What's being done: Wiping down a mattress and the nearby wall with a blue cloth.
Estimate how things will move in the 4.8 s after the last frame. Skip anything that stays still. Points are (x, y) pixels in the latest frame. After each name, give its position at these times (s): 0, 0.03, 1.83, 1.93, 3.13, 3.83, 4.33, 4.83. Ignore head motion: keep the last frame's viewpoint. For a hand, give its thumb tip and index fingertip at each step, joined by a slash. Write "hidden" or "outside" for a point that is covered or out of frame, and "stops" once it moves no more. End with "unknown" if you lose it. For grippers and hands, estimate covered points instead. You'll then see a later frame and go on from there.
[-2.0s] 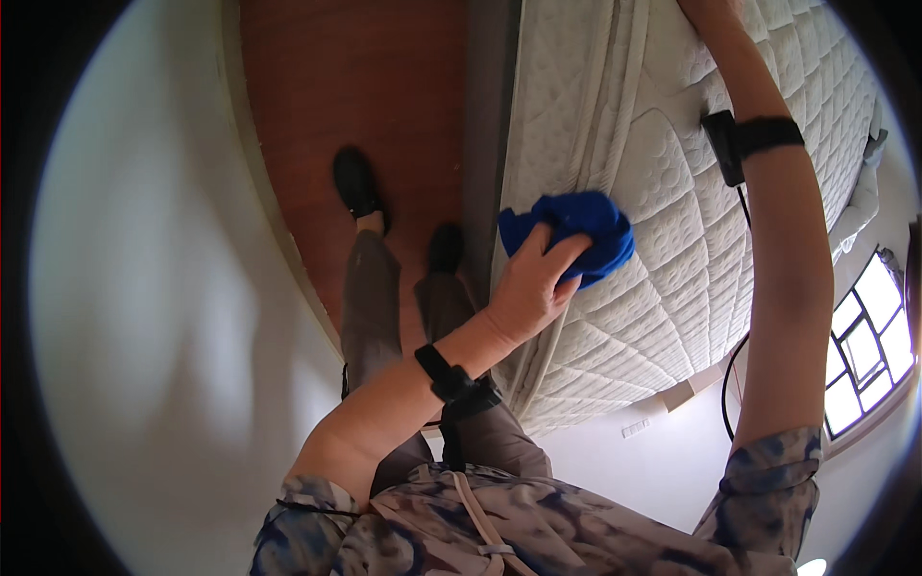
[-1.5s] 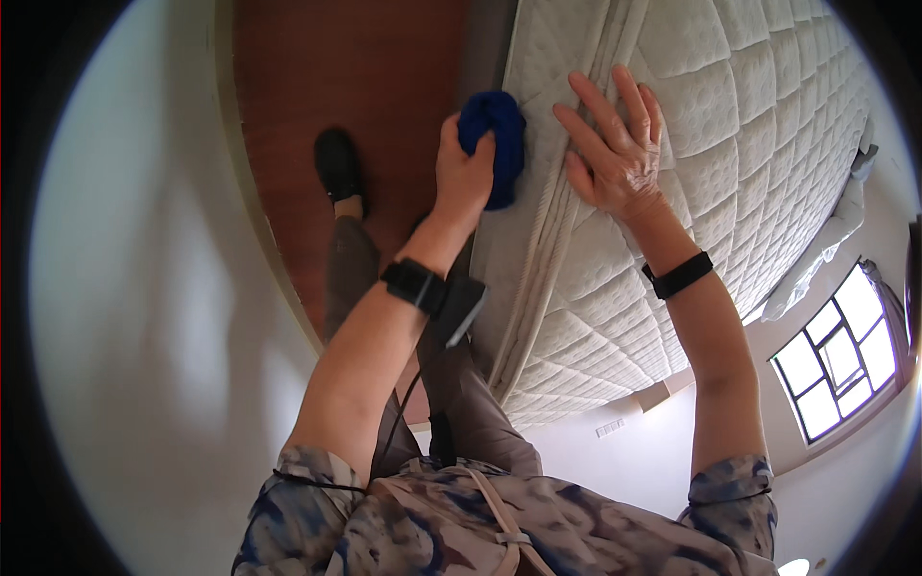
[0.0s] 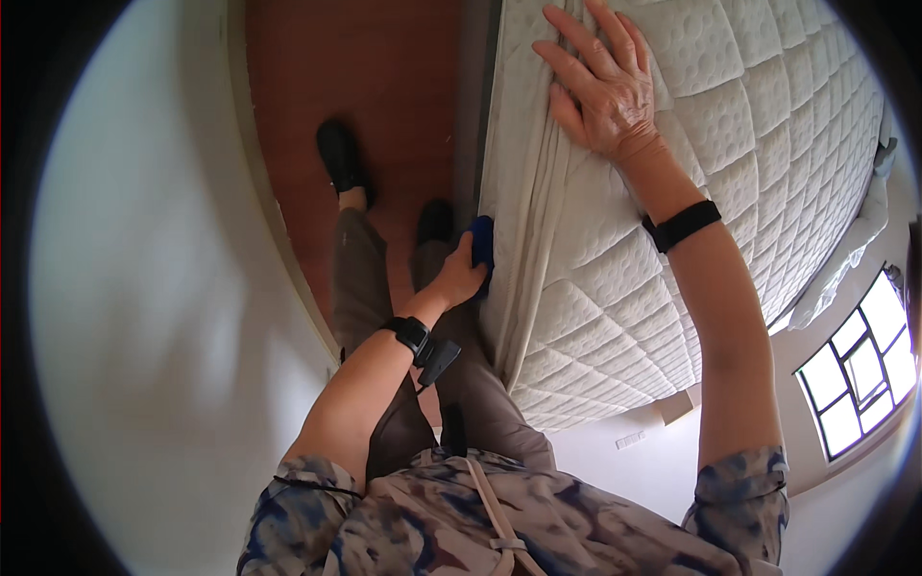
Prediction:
blue cloth: (483, 248) (481, 246) (491, 319) (498, 286) (482, 234) (515, 322) (503, 338) (474, 344)
left hand: (480, 255)/(473, 225) (478, 263)/(469, 234) (495, 312)/(491, 292) (494, 277)/(489, 261) (491, 266)/(484, 235) (500, 370)/(519, 364) (510, 375)/(508, 347) (467, 344)/(487, 322)
right hand: (565, 83)/(548, 47) (563, 82)/(546, 48) (552, 215)/(578, 181) (555, 216)/(581, 182) unknown

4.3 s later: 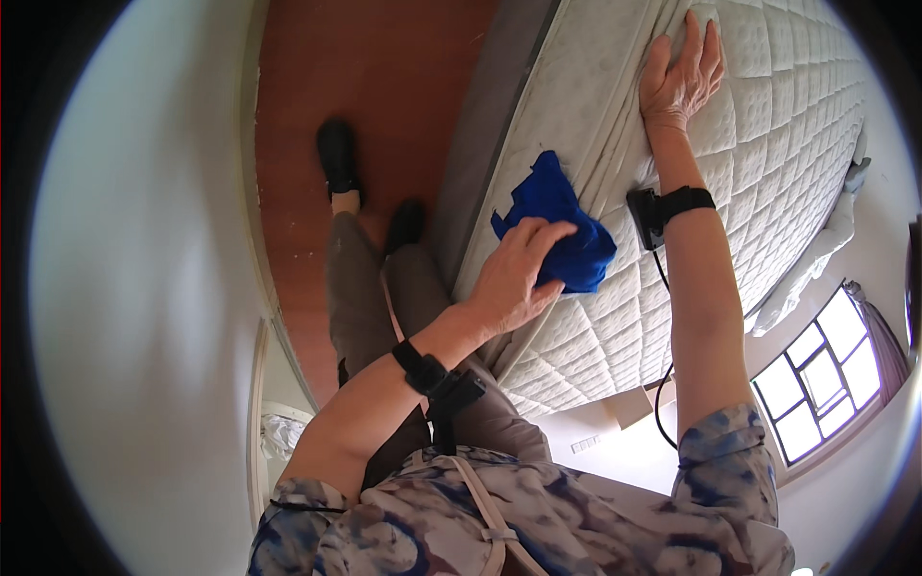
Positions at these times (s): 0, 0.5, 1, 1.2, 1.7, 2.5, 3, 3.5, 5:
blue cloth: (559, 223) (520, 228) (564, 185) (594, 153) (505, 196) (513, 183) (543, 267) (540, 183) (651, 228)
left hand: (558, 285)/(571, 231) (506, 232)/(527, 214) (490, 259)/(515, 245) (497, 266)/(519, 243) (463, 232)/(475, 216) (453, 234)/(469, 220) (490, 245)/(509, 237) (457, 234)/(472, 229) (503, 250)/(520, 240)
right hand: (655, 36)/(685, 12) (517, 247)/(509, 202) (597, 186)/(578, 147) (598, 225)/(578, 168) (522, 178)/(538, 140) (532, 202)/(543, 177) (548, 299)/(560, 266) (513, 214)/(518, 199) (626, 282)/(635, 259)

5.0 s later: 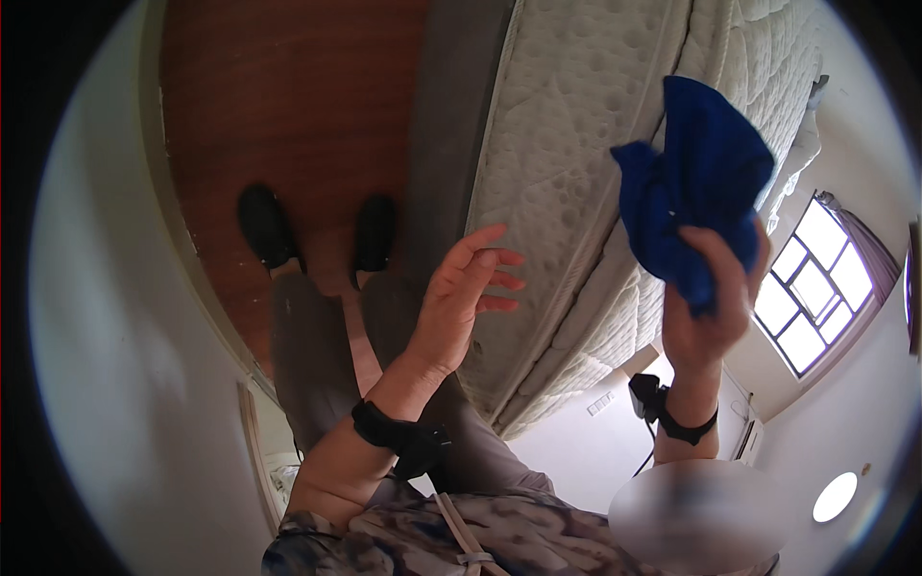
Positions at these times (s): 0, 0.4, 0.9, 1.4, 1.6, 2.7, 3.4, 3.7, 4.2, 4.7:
blue cloth: (694, 187) (501, 346) (513, 212) (513, 254) (634, 172) (491, 329) (482, 201) (482, 263) (556, 177) (490, 363)
left hand: (489, 252)/(505, 230) (438, 276)/(454, 255) (432, 257)/(440, 234) (453, 271)/(458, 244) (459, 299)/(461, 277) (460, 320)/(466, 304) (434, 302)/(436, 284) (431, 303)/(435, 283) (443, 303)/(445, 285) (450, 298)/(453, 281)
right hand: (669, 264)/(684, 234) (514, 381)/(505, 373) (507, 245)/(507, 233) (555, 288)/(531, 251) (618, 286)/(604, 253) (506, 363)/(515, 354) (497, 224)/(488, 187) (463, 296)/(464, 283) (573, 189)/(570, 180) (488, 395)/(487, 389)

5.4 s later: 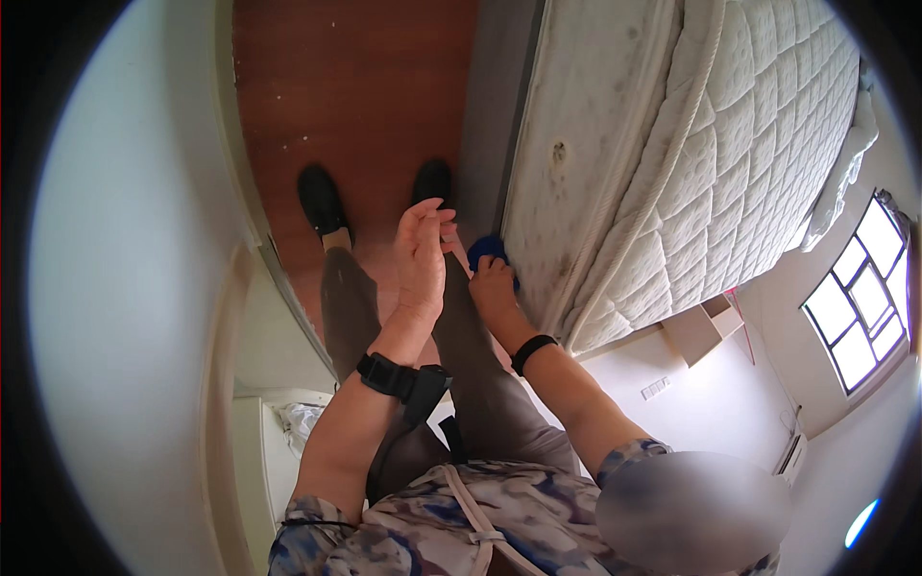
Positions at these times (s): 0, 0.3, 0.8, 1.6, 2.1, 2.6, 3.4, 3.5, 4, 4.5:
blue cloth: (488, 253) (497, 255) (531, 292) (485, 214) (477, 290) (498, 171) outside outside (537, 20) (508, 62)
left hand: (433, 210)/(442, 202) (429, 241)/(440, 236) (443, 254)/(455, 255) (434, 245)/(445, 244) (454, 252)/(465, 254) (438, 233)/(449, 228) (428, 214)/(444, 208) stops
right hand: (484, 283)/(487, 273) (523, 281)/(512, 259) (532, 311)/(536, 288) (477, 243)/(493, 229) (474, 313)/(483, 302) (508, 196)/(523, 175) outside outside (508, 50)/(511, 37) (484, 81)/(488, 67)

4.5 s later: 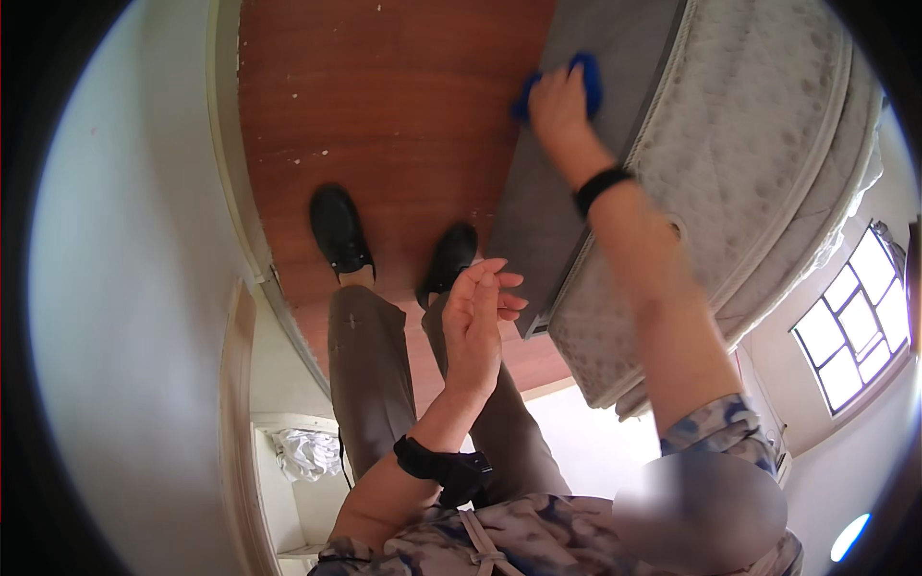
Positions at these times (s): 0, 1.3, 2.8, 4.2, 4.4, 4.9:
blue cloth: (571, 85) (605, 61) (652, 400) (564, 79) (538, 95) outside
right hand: (541, 102)/(544, 86) (574, 93)/(575, 89) (668, 404)/(651, 341) unknown

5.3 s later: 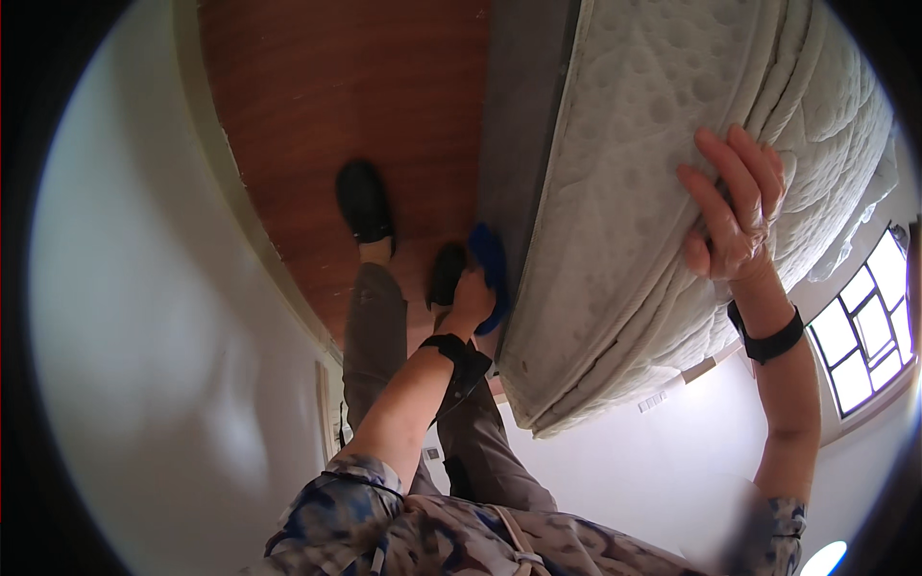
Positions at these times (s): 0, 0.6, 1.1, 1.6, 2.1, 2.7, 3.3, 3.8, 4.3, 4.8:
blue cloth: (488, 271) (500, 129) (539, 143) (533, 24) (502, 171) (508, 131) (506, 92) (475, 85) outside (491, 36)
left hand: (493, 280)/(485, 270) (498, 121)/(490, 107) (542, 195)/(549, 152) (523, 42)/(522, 6) (501, 157)/(487, 139) (513, 107)/(485, 98) (487, 70)/(486, 75) (467, 66)/(450, 70) outside outside/(456, 25)
right hand: (693, 222)/(686, 171) (701, 241)/(684, 187) (683, 219)/(671, 180) (674, 214)/(662, 177) (665, 210)/(654, 179) (629, 215)/(625, 183) unknown

